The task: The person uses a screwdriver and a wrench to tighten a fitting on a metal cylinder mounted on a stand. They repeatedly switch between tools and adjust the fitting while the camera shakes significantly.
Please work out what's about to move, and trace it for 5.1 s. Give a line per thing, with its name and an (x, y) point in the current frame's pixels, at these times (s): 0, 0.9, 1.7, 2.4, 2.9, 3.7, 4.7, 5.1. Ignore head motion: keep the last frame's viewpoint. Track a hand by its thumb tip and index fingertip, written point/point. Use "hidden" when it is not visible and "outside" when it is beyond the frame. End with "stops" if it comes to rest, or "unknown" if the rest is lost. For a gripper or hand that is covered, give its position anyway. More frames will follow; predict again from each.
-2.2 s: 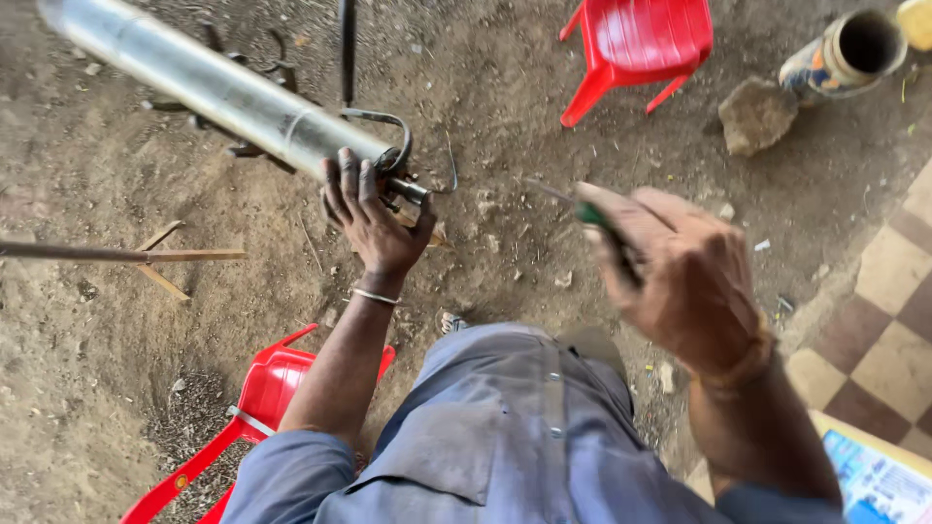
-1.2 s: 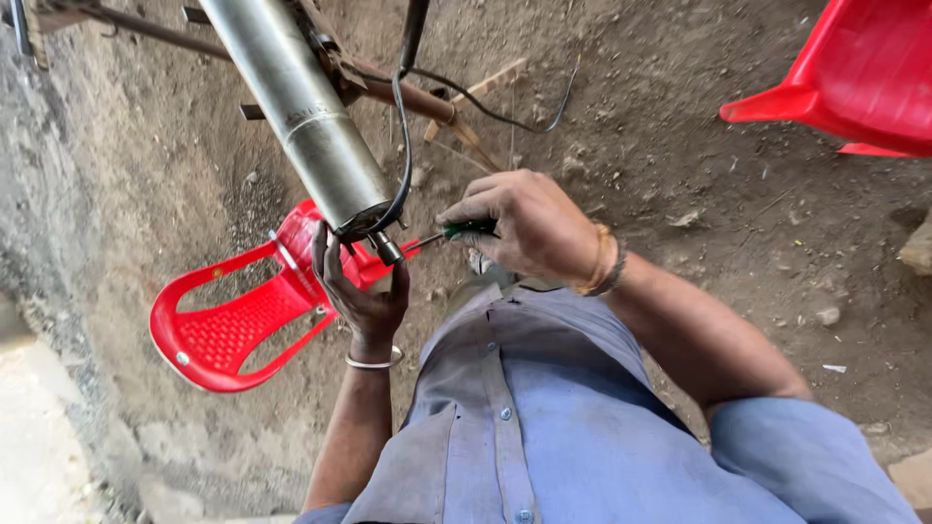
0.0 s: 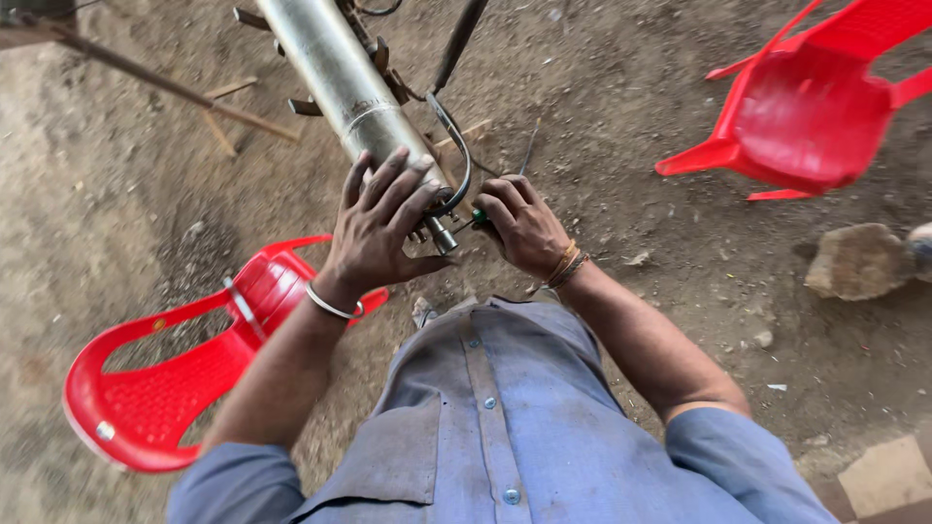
green-handled screwdriver: (476, 218) hidden (432, 272) (427, 274) (469, 299) (458, 304) (430, 302) (433, 301)
left hand: (451, 263)/(432, 182) (452, 205)/(462, 188) (450, 213)/(469, 193) (432, 241)/(468, 192) outside outside outside outside
right hand: (480, 225)/(478, 200) (459, 225)/(468, 210) (463, 251)/(431, 258) (454, 260)/(422, 258) (494, 290)/(470, 280) (470, 293)/(471, 290) (408, 300)/(442, 309) (421, 297)/(442, 300)

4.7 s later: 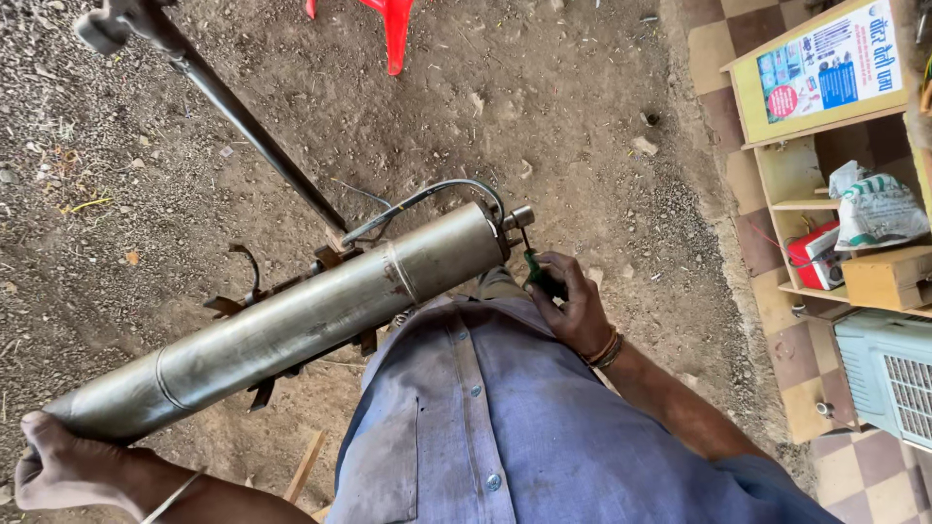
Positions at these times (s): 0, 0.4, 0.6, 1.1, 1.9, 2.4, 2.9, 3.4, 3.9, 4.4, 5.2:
green-handled screwdriver: (533, 263) (534, 259) (536, 258) (541, 272) (477, 184) (486, 184) (493, 219) (516, 254) (539, 254) (534, 249) (475, 179)
left hand: (30, 418)/(48, 434) (16, 418)/(43, 432) (24, 424)/(38, 440) (29, 436)/(48, 414) outside/(18, 447) (11, 431)/(28, 446) (12, 436)/(36, 420) (34, 418)/(48, 404) (39, 413)/(51, 401) (43, 411)/(64, 405) (16, 418)/(37, 412)
right hand: (528, 286)/(542, 250) (529, 269)/(531, 251) (530, 294)/(539, 254) (530, 302)/(528, 264) (435, 130)/(459, 156) (477, 156)/(469, 165) (497, 199)/(495, 225) (517, 264)/(519, 242) (560, 302)/(552, 279) (537, 272)/(537, 260) (457, 133)/(477, 169)

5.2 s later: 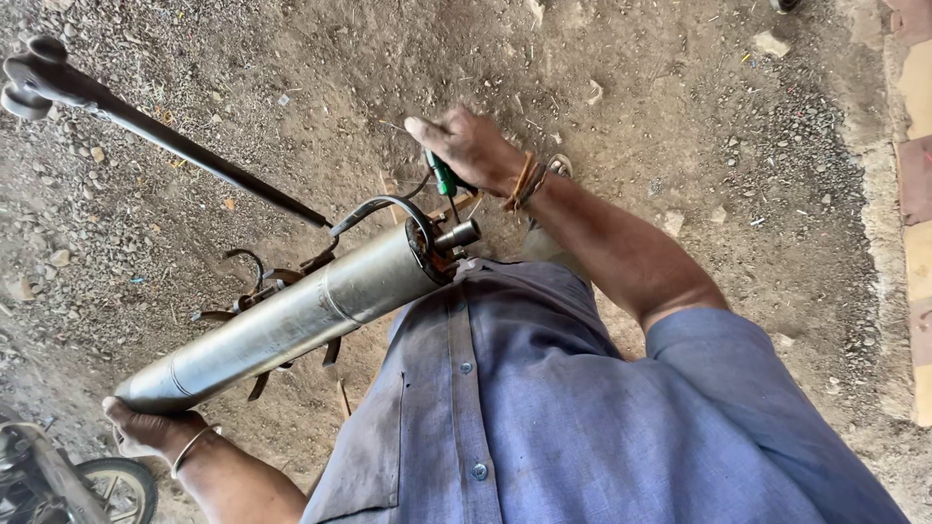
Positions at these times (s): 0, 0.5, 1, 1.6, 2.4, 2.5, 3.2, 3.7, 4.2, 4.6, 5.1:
green-handled screwdriver: (444, 180) (455, 212) (483, 249) (514, 253) (541, 258) (536, 250) (474, 156) (461, 166) (452, 198) (493, 227) (518, 267)
left hand: (89, 401)/(111, 388) (86, 397)/(111, 378) (81, 398)/(113, 371) (88, 400)/(123, 364) (130, 393)/(149, 383) (129, 393)/(149, 384) (113, 380)/(125, 379) (107, 383)/(120, 379) (93, 403)/(111, 388) (106, 401)/(123, 391) (105, 395)/(123, 385)
right hand: (417, 130)/(449, 167) (450, 191)/(445, 196) (483, 222)/(492, 249) (511, 260)/(511, 266) (532, 285)/(540, 258) (524, 293)/(535, 263) (437, 143)/(473, 183) (403, 126)/(433, 136) (441, 163)/(449, 189) (493, 213)/(496, 238) (526, 309)/(527, 277)

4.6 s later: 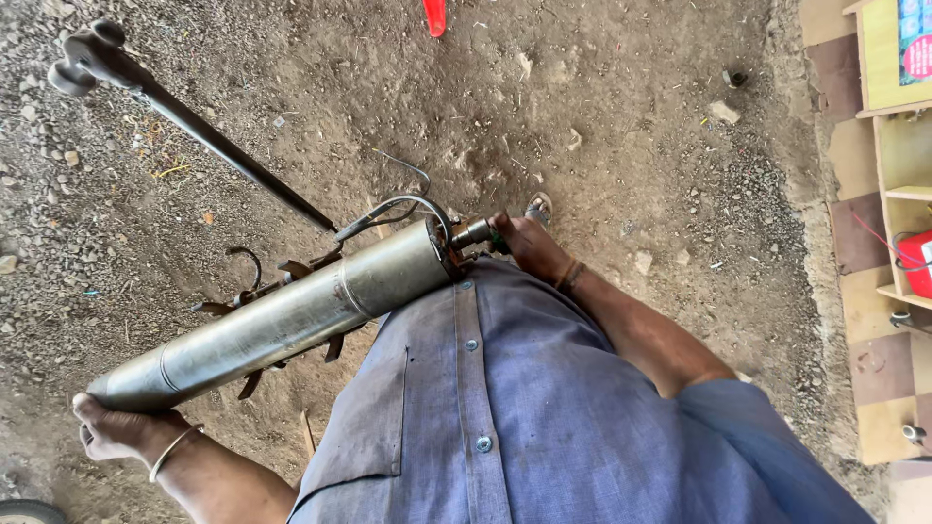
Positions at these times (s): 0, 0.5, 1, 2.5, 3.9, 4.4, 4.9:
green-handled screwdriver: (495, 236) (527, 263) (513, 267) (530, 253) (482, 173) (459, 194) (453, 202)
right hand: (497, 220)/(496, 248) (533, 304)/(536, 272) (515, 318)/(512, 281) (542, 265)/(545, 301) (455, 143)/(456, 161) (468, 200)/(451, 181) (451, 199)/(438, 192)

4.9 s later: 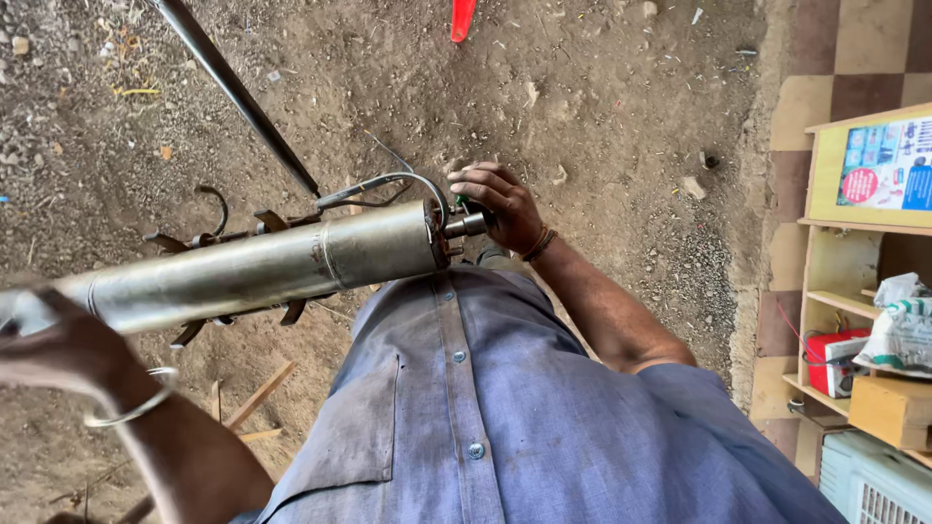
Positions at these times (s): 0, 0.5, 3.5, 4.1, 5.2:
blue and black handled screwdriver: hidden hidden hidden (784, 244) (506, 205)
left hand: (72, 270)/(38, 270) (471, 246)/(461, 218) (524, 215)/(459, 190) (473, 216)/(416, 229) (451, 218)/(388, 221)
right hand: (462, 199)/(453, 188) (458, 212)/(442, 199) outside (774, 238)/(774, 222) (498, 202)/(481, 195)

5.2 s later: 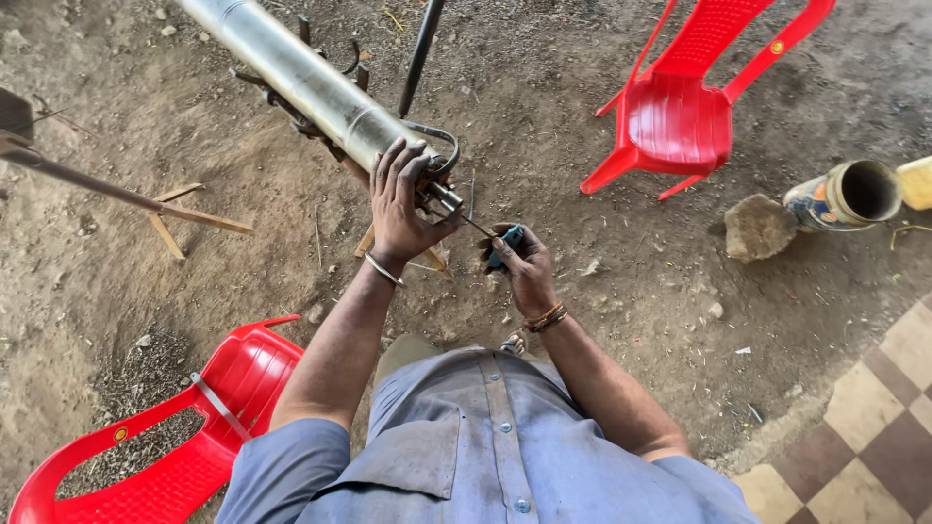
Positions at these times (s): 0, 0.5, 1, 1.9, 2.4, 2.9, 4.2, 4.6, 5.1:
left hand: (460, 208)/(426, 152) (461, 208)/(427, 155) (463, 208)/(428, 158) (462, 207)/(428, 153) (465, 208)/(429, 155) (464, 208)/(430, 153) (442, 213)/(467, 178) (443, 206)/(451, 158) (440, 217)/(465, 186)
right hand: (495, 233)/(491, 221) (480, 241)/(478, 230) (515, 244)/(515, 233) (500, 231)/(495, 227) (480, 246)/(479, 242) (488, 240)/(484, 234) (471, 231)/(491, 251) (473, 232)/(485, 249) (460, 269)/(476, 243)

